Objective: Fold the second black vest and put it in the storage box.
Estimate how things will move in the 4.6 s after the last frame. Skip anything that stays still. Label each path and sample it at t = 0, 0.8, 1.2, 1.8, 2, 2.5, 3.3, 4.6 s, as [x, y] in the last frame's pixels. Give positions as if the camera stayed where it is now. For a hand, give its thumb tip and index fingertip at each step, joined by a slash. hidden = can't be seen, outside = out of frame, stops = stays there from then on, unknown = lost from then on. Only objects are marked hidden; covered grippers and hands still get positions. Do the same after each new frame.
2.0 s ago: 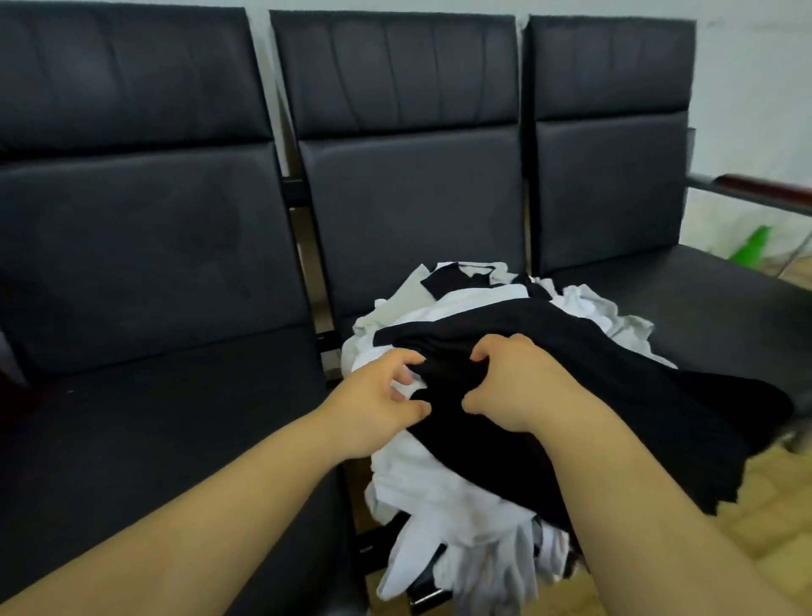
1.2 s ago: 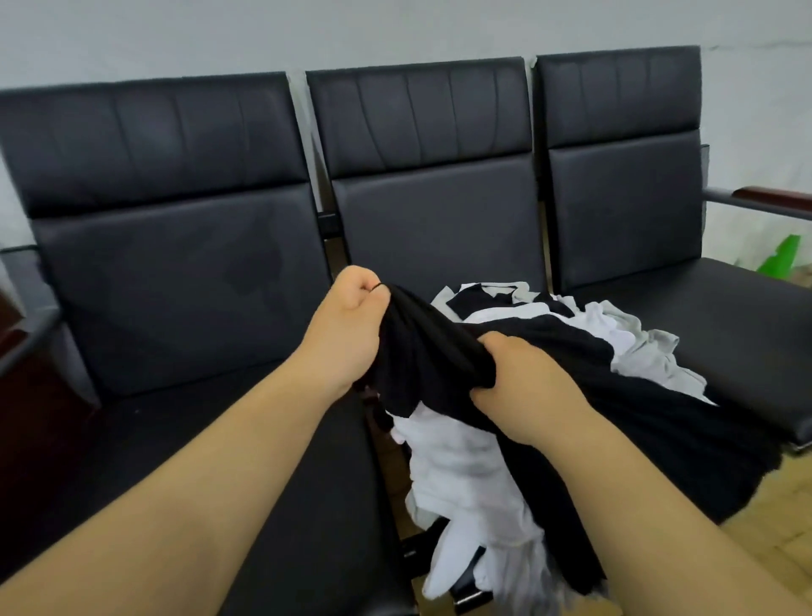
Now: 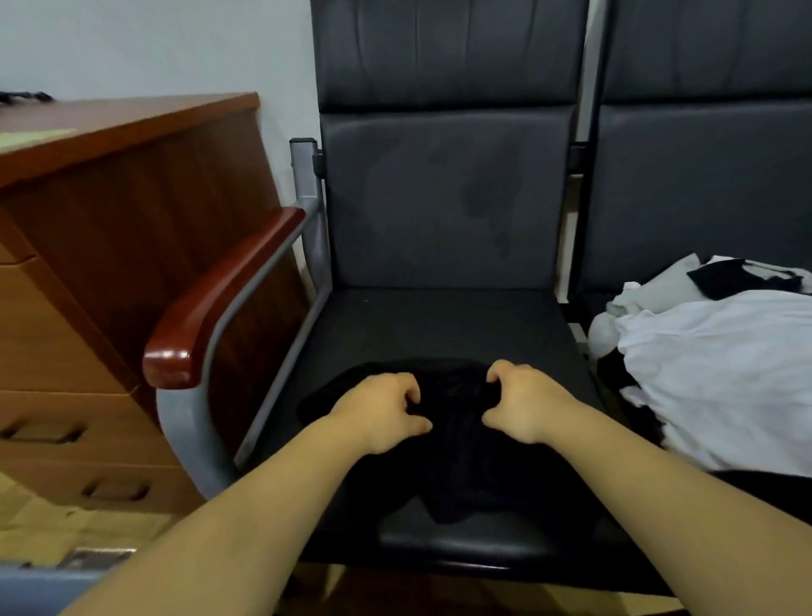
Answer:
black vest: [450, 438] [459, 429] [467, 434] [478, 255] [465, 191] [463, 192] [492, 244] [489, 296]
left hand: [432, 423]/[418, 406] [362, 336]/[368, 347] [399, 389]/[389, 368] [288, 32]/[327, 45] outside outside [280, 8]/[280, 34] [378, 66]/[382, 98]
right hand: [487, 417]/[489, 381] [523, 347]/[507, 347] [515, 345]/[515, 351] [553, 109]/[552, 93] outside outside [614, 74]/[625, 69] [537, 121]/[506, 131]

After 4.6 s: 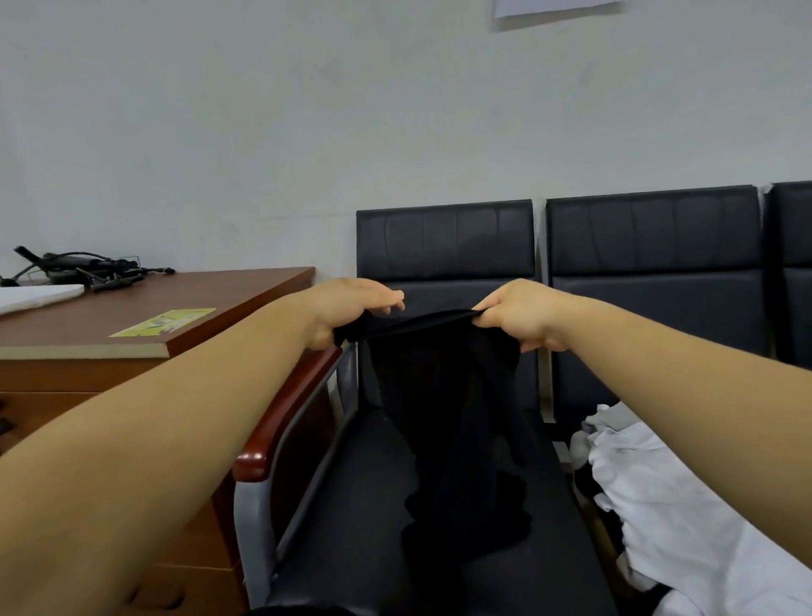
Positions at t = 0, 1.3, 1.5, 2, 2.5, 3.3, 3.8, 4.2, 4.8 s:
black vest: [450, 413] [443, 397] [423, 365] [428, 366] [444, 381] [429, 316] [445, 448] [450, 473] [449, 538]
left hand: [399, 302]/[400, 314] [368, 284]/[379, 285] [372, 264]/[377, 260] [369, 276]/[380, 269] [362, 306]/[373, 298] [366, 304]/[357, 298] [405, 487]/[404, 485] [376, 508]/[395, 514] [380, 577]/[395, 577]
right hand: [476, 323]/[461, 328] [481, 331]/[488, 317] [480, 282]/[466, 279] [484, 307]/[482, 311] [494, 337]/[490, 334] [485, 298]/[496, 291] [490, 490]/[487, 472] [510, 514]/[503, 501] [514, 590]/[508, 592]

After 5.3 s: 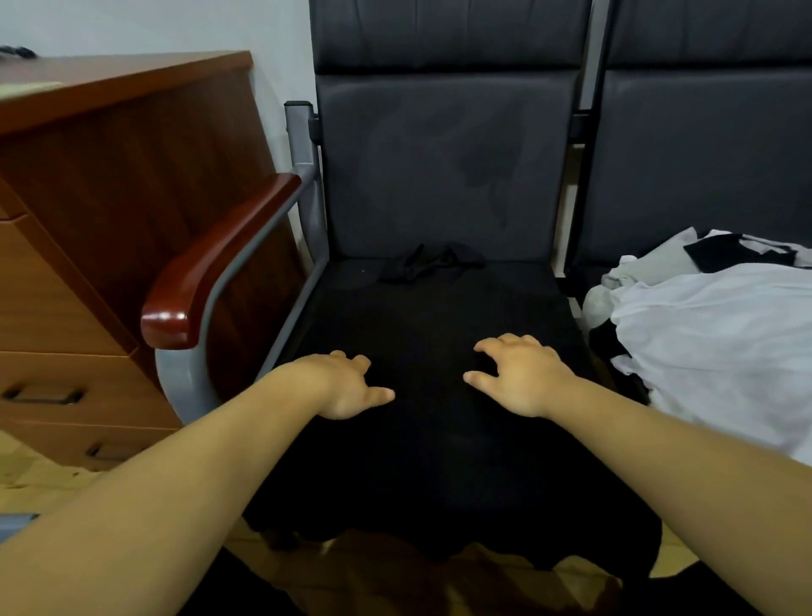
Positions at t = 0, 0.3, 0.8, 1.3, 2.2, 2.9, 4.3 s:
black vest: [438, 406] [436, 383] [438, 342] [435, 314] [455, 432] [452, 423] [452, 446]
left hand: [394, 388]/[364, 357] [399, 318]/[382, 303] [385, 219]/[383, 225] [387, 170]/[388, 165] [358, 421]/[370, 411] [402, 362]/[384, 367] [382, 425]/[383, 403]
right hand: [465, 371]/[477, 345] [462, 312]/[467, 310] [469, 223]/[475, 222] [487, 168]/[490, 168] [532, 424]/[535, 412] [480, 369]/[515, 372] [511, 449]/[523, 442]

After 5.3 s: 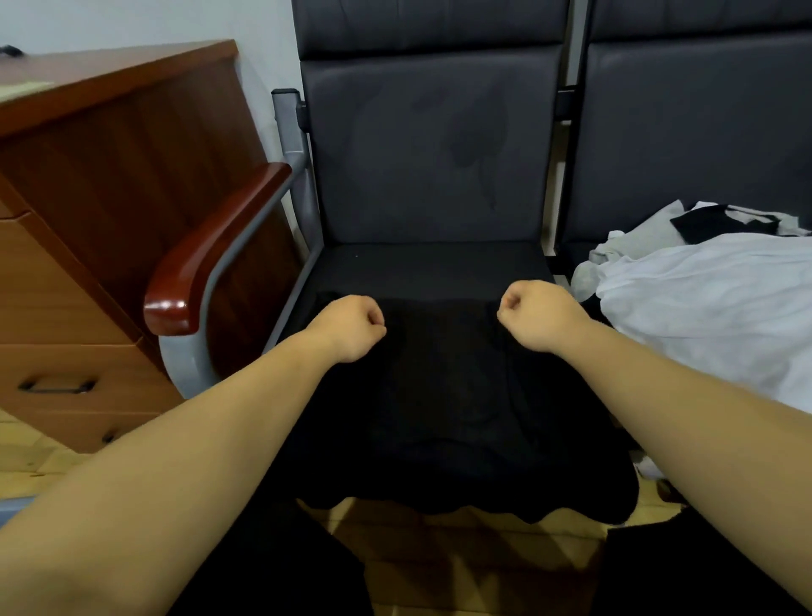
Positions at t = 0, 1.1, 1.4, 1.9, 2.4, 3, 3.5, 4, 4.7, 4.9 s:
black vest: [450, 406] [430, 320] [430, 340] [438, 341] [431, 346] [434, 316] [432, 342] [431, 338] [440, 359] [441, 359]
left hand: [383, 327]/[383, 327] [334, 226]/[329, 227] [333, 278]/[326, 279] [347, 308]/[338, 318] [346, 289]/[341, 286] [314, 301]/[316, 293] [330, 367]/[323, 366] [410, 338]/[395, 323] [428, 336]/[404, 338] [420, 315]/[415, 309]
right hand: [503, 310]/[504, 316] [518, 223]/[513, 218] [535, 266]/[531, 259] [512, 298]/[521, 306] [500, 284]/[504, 279] [547, 279]/[538, 266] [538, 367]/[539, 357] [474, 333]/[462, 317] [453, 334]/[481, 340] [453, 325]/[464, 314]

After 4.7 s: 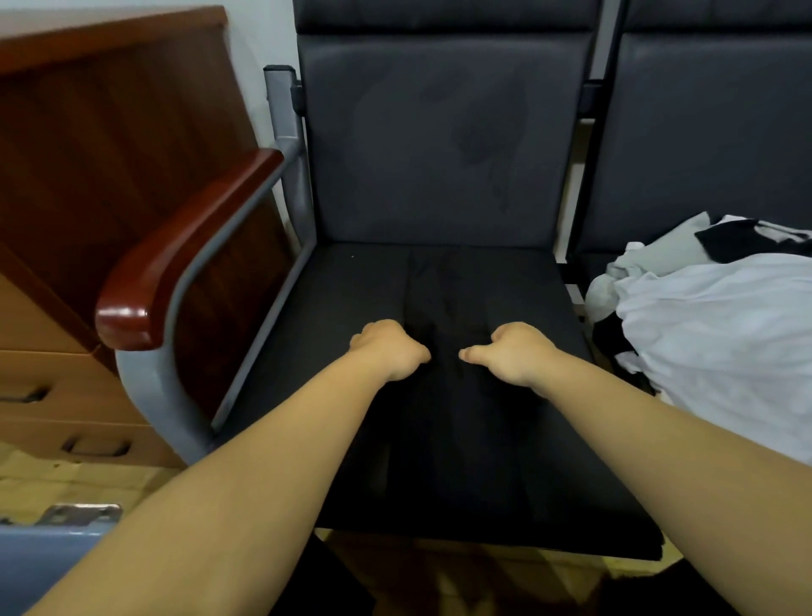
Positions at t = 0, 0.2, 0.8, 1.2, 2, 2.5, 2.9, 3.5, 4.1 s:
black vest: [444, 381] [445, 381] [443, 379] [451, 309] [444, 393] [447, 388] [377, 336] outside outside
left hand: [431, 354]/[404, 353] [423, 330]/[418, 322] [412, 327]/[421, 303] [407, 232]/[402, 221] [400, 399]/[384, 402] [422, 409]/[402, 400] [320, 337]/[318, 307] outside outside
right hand: [459, 354]/[491, 362] [461, 344]/[472, 330] [480, 351]/[476, 330] [486, 246]/[482, 221] [504, 412]/[480, 417] [455, 348]/[481, 348] [424, 318]/[418, 284] outside/[14, 458] outside

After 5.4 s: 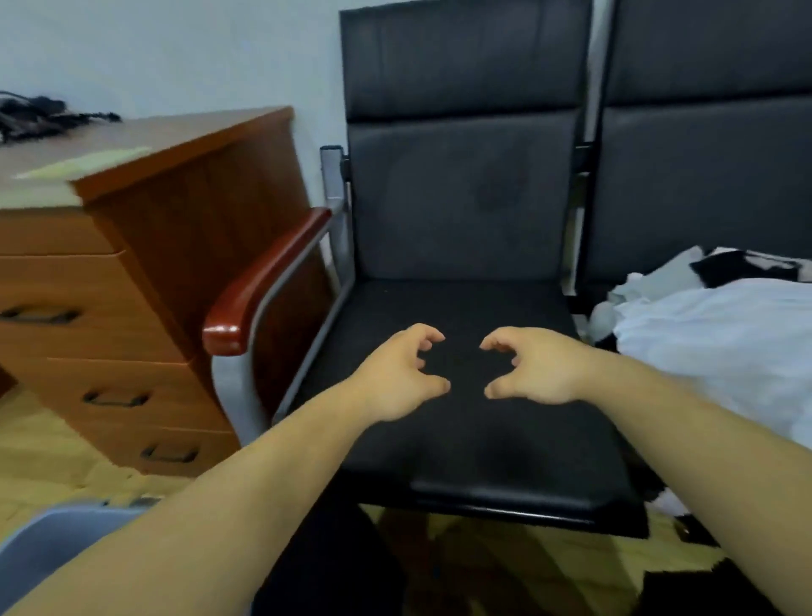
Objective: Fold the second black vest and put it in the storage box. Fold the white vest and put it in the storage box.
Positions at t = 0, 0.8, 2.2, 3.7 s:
white vest: [730, 343] [730, 343] [785, 307] [428, 419]
left hand: [452, 381]/[444, 332] [691, 391]/[690, 375] [700, 139]/[697, 160] [411, 367]/[405, 375]
right hand: [481, 394]/[479, 343] [736, 364]/[731, 331] outside [481, 368]/[476, 363]

